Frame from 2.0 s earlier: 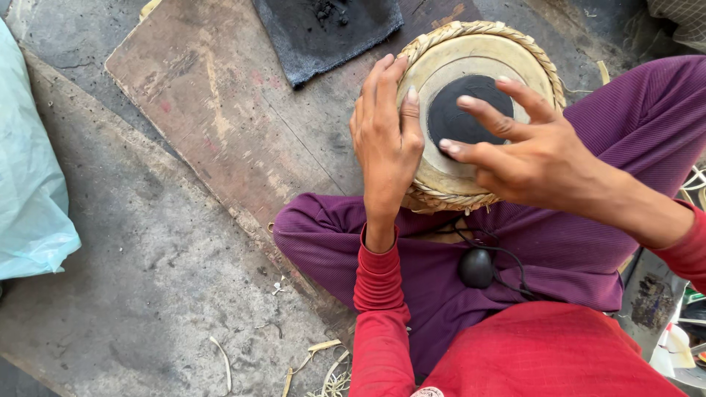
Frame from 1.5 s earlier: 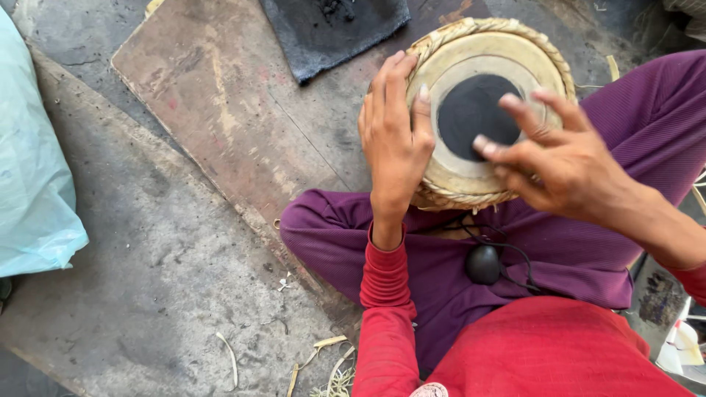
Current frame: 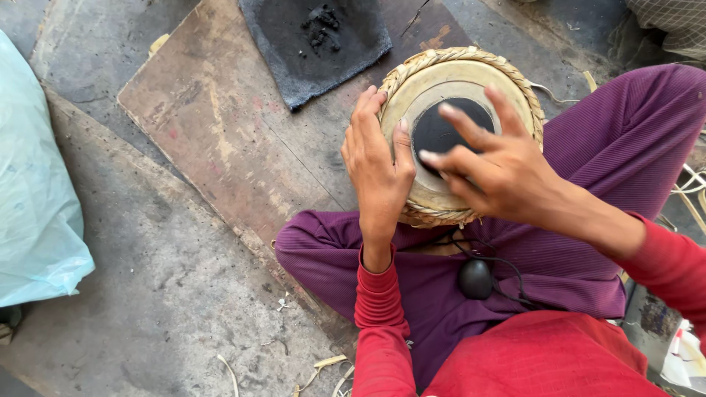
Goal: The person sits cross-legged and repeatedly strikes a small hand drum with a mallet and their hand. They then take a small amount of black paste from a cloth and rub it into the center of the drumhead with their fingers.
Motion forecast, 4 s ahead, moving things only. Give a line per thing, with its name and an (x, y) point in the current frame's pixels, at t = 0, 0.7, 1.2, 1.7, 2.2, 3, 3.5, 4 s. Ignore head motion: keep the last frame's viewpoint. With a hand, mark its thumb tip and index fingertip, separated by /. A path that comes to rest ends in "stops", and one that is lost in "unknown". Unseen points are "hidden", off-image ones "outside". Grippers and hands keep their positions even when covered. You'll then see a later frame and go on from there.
left hand: (401, 125)/(380, 91) (363, 133)/(344, 123) (390, 112)/(365, 83) (391, 113)/(369, 87) (399, 115)/(374, 86) (395, 114)/(370, 84) stops
right hand: (451, 170)/(434, 159) (487, 131)/(483, 112) (459, 166)/(432, 167) (486, 172)/(457, 166) (495, 149)/(463, 142) (494, 166)/(473, 153) (479, 167)/(462, 154) (474, 184)/(457, 175)

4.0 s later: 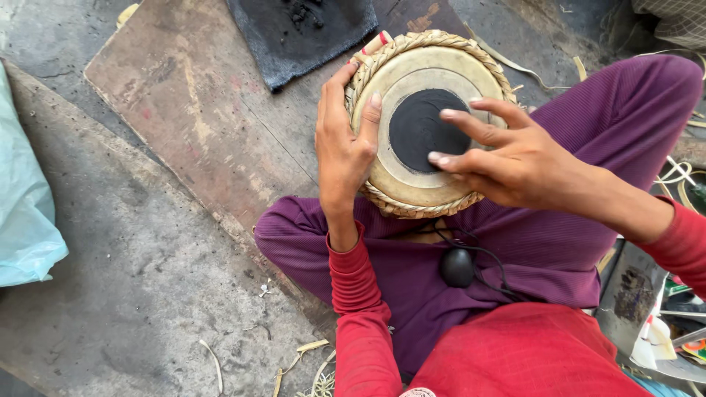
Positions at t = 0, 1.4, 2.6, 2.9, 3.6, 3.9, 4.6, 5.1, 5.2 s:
left hand: (372, 95)/(350, 64) (374, 89)/(353, 56) (376, 93)/(352, 61) (378, 95)/(355, 60) (377, 97)/(355, 62) (370, 98)/(352, 63) (370, 98)/(350, 64) (361, 99)/(328, 66) (367, 100)/(342, 66)
right hand: (456, 172)/(439, 162) (447, 127)/(427, 118) (448, 167)/(426, 159) (440, 125)/(428, 110) (432, 129)/(411, 113) (464, 166)/(445, 150) (455, 136)/(447, 113) (458, 161)/(429, 153) (451, 169)/(420, 158)

